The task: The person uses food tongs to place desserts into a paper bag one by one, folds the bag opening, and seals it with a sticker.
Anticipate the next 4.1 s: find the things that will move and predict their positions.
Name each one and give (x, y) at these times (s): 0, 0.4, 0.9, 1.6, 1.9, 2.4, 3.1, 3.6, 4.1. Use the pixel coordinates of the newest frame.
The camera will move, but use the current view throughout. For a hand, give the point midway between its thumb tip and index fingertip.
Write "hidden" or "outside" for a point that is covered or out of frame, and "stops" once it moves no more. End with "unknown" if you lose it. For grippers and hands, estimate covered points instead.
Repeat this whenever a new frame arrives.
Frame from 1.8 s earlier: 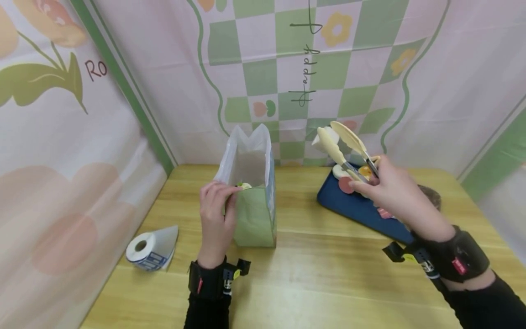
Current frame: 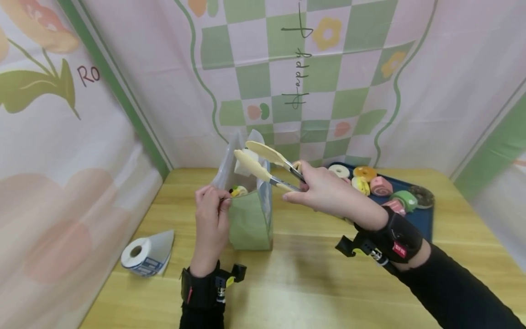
cream-tipped food tongs: (283, 175) (282, 174) (290, 171) (344, 181) (357, 190) (368, 197) (384, 214) (396, 224) (405, 227)
right hand: (299, 190) (299, 189) (306, 185) (358, 201) (368, 206) (378, 214) (398, 225) (411, 228) (420, 235)

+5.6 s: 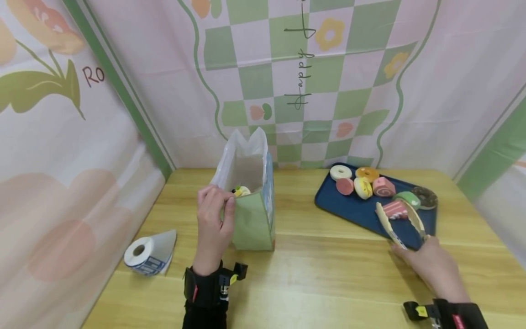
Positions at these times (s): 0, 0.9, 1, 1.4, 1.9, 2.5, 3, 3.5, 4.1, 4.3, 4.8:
cream-tipped food tongs: (408, 235) (407, 235) (406, 235) (405, 231) (401, 226) (393, 212) (381, 199) (366, 186) (348, 172) (343, 166) (326, 164)
pink striped cake slice: (394, 209) (394, 209) (393, 208) (389, 202) (382, 196) (370, 183) (356, 170) (338, 158) (317, 144) (310, 140) (289, 136)
right hand: (421, 243) (422, 245) (422, 244) (421, 239) (416, 232) (405, 220) (390, 209) (378, 191) (360, 177) (355, 173) (337, 172)

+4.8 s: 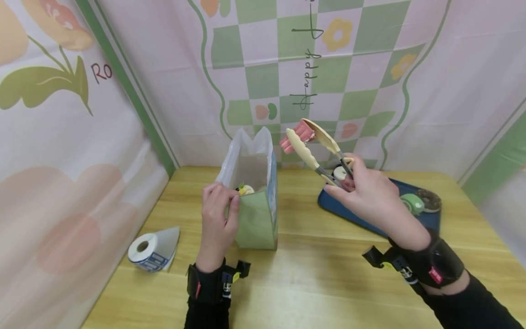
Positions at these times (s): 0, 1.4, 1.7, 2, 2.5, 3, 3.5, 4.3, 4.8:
cream-tipped food tongs: (332, 164) (284, 174) (290, 175) (304, 175) (328, 180) (345, 186) (357, 189) (375, 195) (378, 200)
pink striped cake slice: (298, 136) (247, 153) hidden hidden hidden hidden hidden hidden hidden
right hand: (342, 173) (298, 183) (304, 188) (317, 188) (340, 196) (358, 202) (369, 202) (384, 203) (393, 206)

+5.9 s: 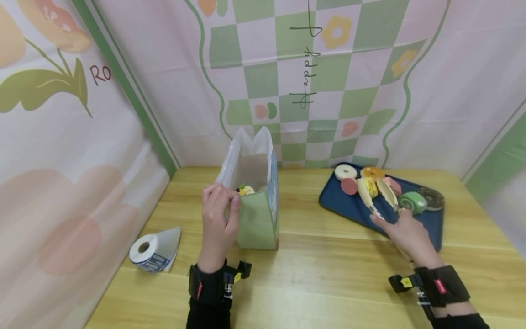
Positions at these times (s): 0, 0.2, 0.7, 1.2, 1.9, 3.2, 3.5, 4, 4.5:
cream-tipped food tongs: (384, 207) (384, 209) (384, 210) (384, 210) (386, 208) (371, 191) (367, 183) (350, 176) (332, 170)
yellow iced donut: (369, 187) (369, 187) (371, 186) (371, 185) (372, 178) (351, 155) (343, 147) (323, 139) (301, 133)
right hand: (403, 214) (403, 216) (401, 215) (401, 216) (401, 217) (382, 194) (377, 189) (361, 190) (345, 182)

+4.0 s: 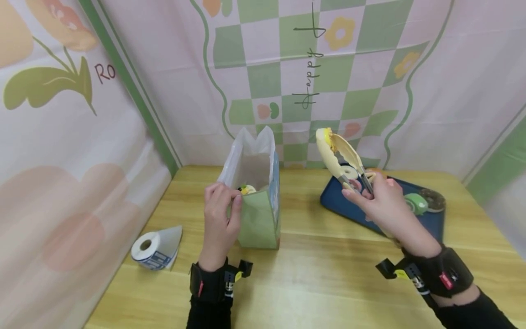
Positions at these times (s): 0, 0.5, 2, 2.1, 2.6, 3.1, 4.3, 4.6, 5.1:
cream-tipped food tongs: (353, 176) (335, 170) (290, 181) (292, 181) (329, 178) (349, 185) (372, 203) (371, 206) (370, 210)
yellow iced donut: (326, 139) (305, 133) hidden hidden hidden hidden hidden hidden hidden
right hand: (363, 190) (347, 182) (307, 196) (310, 197) (341, 191) (364, 200) (387, 211) stops

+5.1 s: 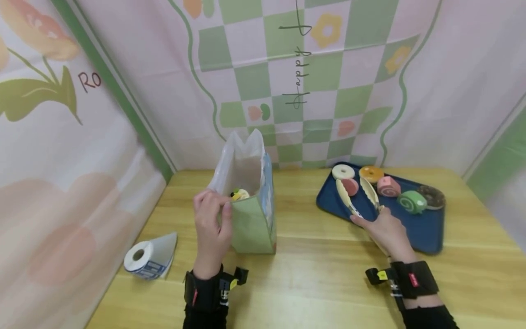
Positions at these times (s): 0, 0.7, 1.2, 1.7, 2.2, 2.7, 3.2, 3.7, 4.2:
cream-tipped food tongs: (366, 210) (367, 209) (369, 207) (371, 206) (373, 203) (369, 201) (363, 198) (359, 188) (348, 176)
pink macaron: (349, 186) (353, 187) (356, 184) (357, 180) (359, 176) (354, 175) (344, 170) (340, 157) (323, 143)
right hand: (380, 212) (379, 213) (380, 212) (381, 213) (380, 211) (376, 211) (370, 208) (367, 199) (357, 186)

